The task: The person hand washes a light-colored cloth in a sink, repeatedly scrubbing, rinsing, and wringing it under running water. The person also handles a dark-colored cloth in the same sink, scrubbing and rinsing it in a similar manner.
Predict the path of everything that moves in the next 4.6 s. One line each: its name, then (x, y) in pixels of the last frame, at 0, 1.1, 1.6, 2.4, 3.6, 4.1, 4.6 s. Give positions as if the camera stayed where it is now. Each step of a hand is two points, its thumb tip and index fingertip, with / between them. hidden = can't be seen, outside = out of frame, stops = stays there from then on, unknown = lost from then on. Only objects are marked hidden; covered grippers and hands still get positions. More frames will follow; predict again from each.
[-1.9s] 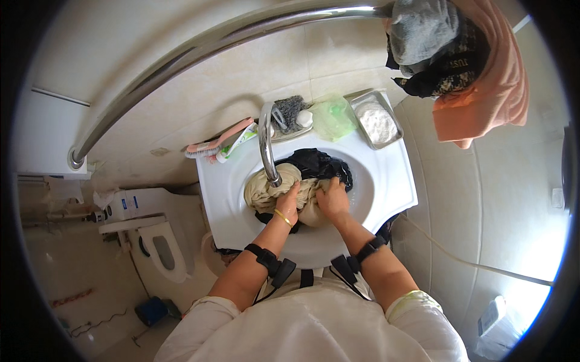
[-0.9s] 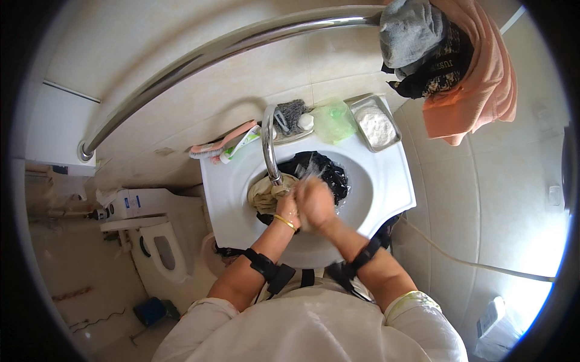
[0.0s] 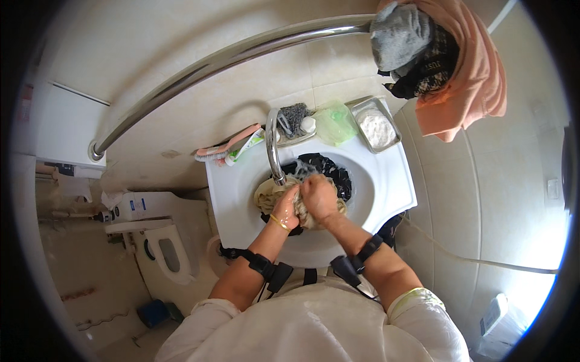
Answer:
beige cloth: (295, 198) (282, 206) (297, 225) (302, 202) stops
left hand: (295, 185)/(301, 185) (269, 221)/(284, 190) (250, 212)/(283, 193) (296, 195)/(309, 192) (303, 191)/(312, 190) (292, 187)/(307, 188) (297, 190)/(308, 189)
right hand: (303, 187)/(307, 186) (306, 244)/(295, 203) (326, 249)/(303, 233) (322, 183)/(333, 179) (329, 184)/(337, 183) (300, 208)/(300, 204) (296, 208)/(301, 201)

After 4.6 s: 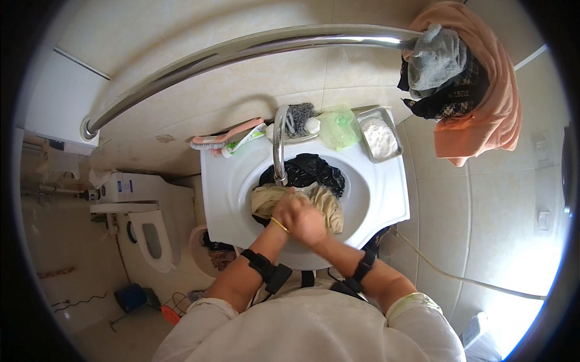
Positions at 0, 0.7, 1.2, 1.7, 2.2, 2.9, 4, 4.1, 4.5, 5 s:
beige cloth: (297, 201) (291, 201) (296, 204) (295, 204) (297, 204) (297, 216) (308, 202) (306, 209) (305, 220) (306, 214)
left hand: (291, 189)/(303, 190) (284, 186)/(301, 189) (294, 189)/(306, 191) (293, 188)/(306, 190) (286, 190)/(296, 191) (277, 264)/(293, 238) (287, 191)/(299, 191) (291, 195)/(298, 195) (300, 196)/(311, 197) (295, 194)/(298, 190)
right hand: (290, 208)/(295, 202) (309, 195)/(309, 189) (303, 196)/(306, 190) (318, 183)/(329, 183) (287, 206)/(293, 198) (318, 204)/(318, 189) (290, 205)/(294, 199) (304, 189)/(308, 185) (300, 199)/(308, 183) (314, 190)/(327, 181)

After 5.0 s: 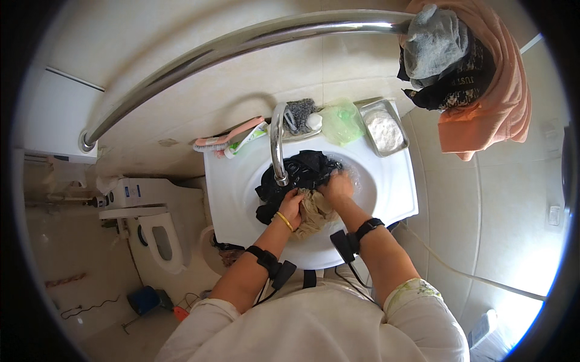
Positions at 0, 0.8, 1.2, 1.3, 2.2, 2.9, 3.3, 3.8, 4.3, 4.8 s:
beige cloth: (313, 212) (312, 210) (319, 200) (319, 200) (321, 205) (301, 221) (273, 247) (300, 198) (288, 199) (288, 200)
left hand: (301, 192)/(305, 187) (302, 190)/(307, 187) (295, 185)/(313, 186) (298, 191)/(312, 192) (307, 200)/(309, 190) (256, 218)/(252, 204) (194, 234)/(166, 203) (286, 214)/(279, 205) (305, 198)/(328, 214) (312, 195)/(321, 188)
right hand: (320, 187)/(333, 177) (327, 190)/(339, 176) (301, 207)/(306, 198) (299, 203)/(304, 196) (298, 197)/(304, 193) (353, 206)/(354, 202) (401, 235)/(400, 192) (338, 189)/(340, 178) (326, 187)/(329, 178) (315, 183)/(325, 179)

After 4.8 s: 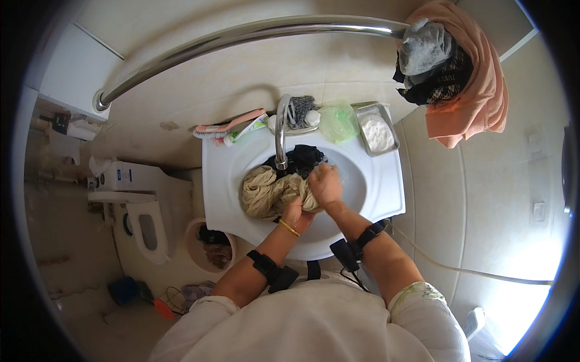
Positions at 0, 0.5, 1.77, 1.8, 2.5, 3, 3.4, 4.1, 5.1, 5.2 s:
beige cloth: (281, 192) (283, 189) (298, 189) (299, 189) (282, 190) (280, 190) (284, 190) (276, 189) (301, 188) (300, 193)
left hand: (304, 189)/(314, 183) (310, 189)/(319, 182) (317, 187)/(324, 189) (320, 188)/(325, 189) (295, 189)/(303, 190) (298, 182)/(307, 179) (307, 187)/(314, 186) (299, 182)/(312, 185) (270, 175)/(285, 171) (283, 179)/(296, 178)
right hand: (308, 177)/(318, 175) (324, 169)/(332, 167) (361, 181)/(369, 177) (363, 178)/(371, 176) (318, 190)/(323, 181) (309, 182)/(313, 177) (326, 180)/(333, 176) (302, 194)/(309, 190) (339, 190)/(345, 186) (335, 194)/(339, 187)

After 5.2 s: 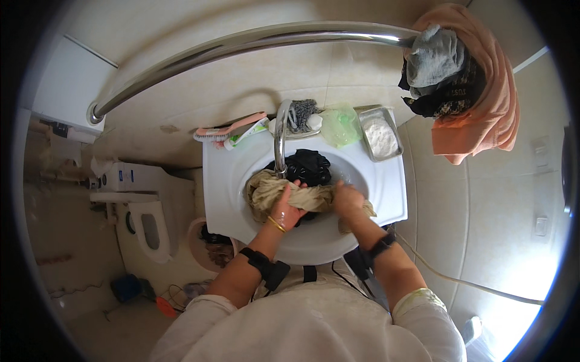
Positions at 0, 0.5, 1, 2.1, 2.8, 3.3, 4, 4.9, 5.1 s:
beige cloth: (301, 196) (292, 196) (278, 195) (281, 194) (283, 198) (280, 196) (291, 198) (282, 200) (282, 198)
left hand: (284, 183)/(297, 182) (286, 183)/(305, 191) (297, 183)/(311, 188) (302, 183)/(312, 186) (292, 183)/(305, 187) (306, 192)/(315, 193) (295, 183)/(308, 186) (296, 189)/(308, 194) (307, 190)/(319, 191)
right hand: (337, 198)/(341, 190) (297, 209)/(298, 198) (297, 207)/(303, 195) (317, 182)/(319, 182) (323, 190)/(331, 187) (315, 183)/(322, 180) (329, 184)/(338, 182) (300, 206)/(305, 193) (317, 185)/(323, 187)

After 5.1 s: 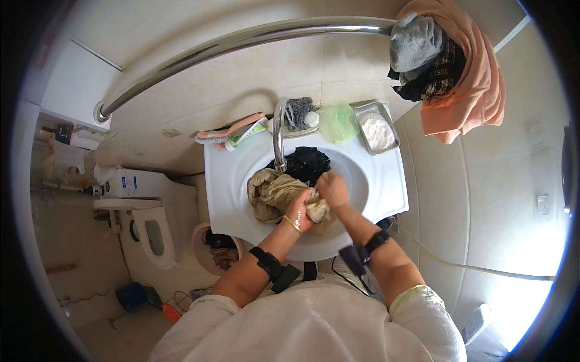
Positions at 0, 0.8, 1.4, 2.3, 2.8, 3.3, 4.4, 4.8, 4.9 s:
beige cloth: (284, 195) (284, 195) (297, 194) (290, 201) (292, 201) (293, 198) (293, 206) (295, 198) (297, 200)
left hand: (308, 187)/(320, 188) (304, 188)/(314, 189) (303, 216)/(295, 203) (241, 186)/(250, 171) (313, 196)/(311, 184) (285, 173)/(305, 182) (304, 187)/(305, 186) (293, 179)/(307, 183) (297, 181)/(308, 185)
right hand: (317, 181)/(323, 183) (315, 195)/(320, 190) (324, 211)/(318, 198) (347, 201)/(333, 189) (328, 189)/(336, 178) (301, 206)/(302, 193) (319, 177)/(327, 175) (295, 197)/(299, 187) (303, 180)/(310, 175)

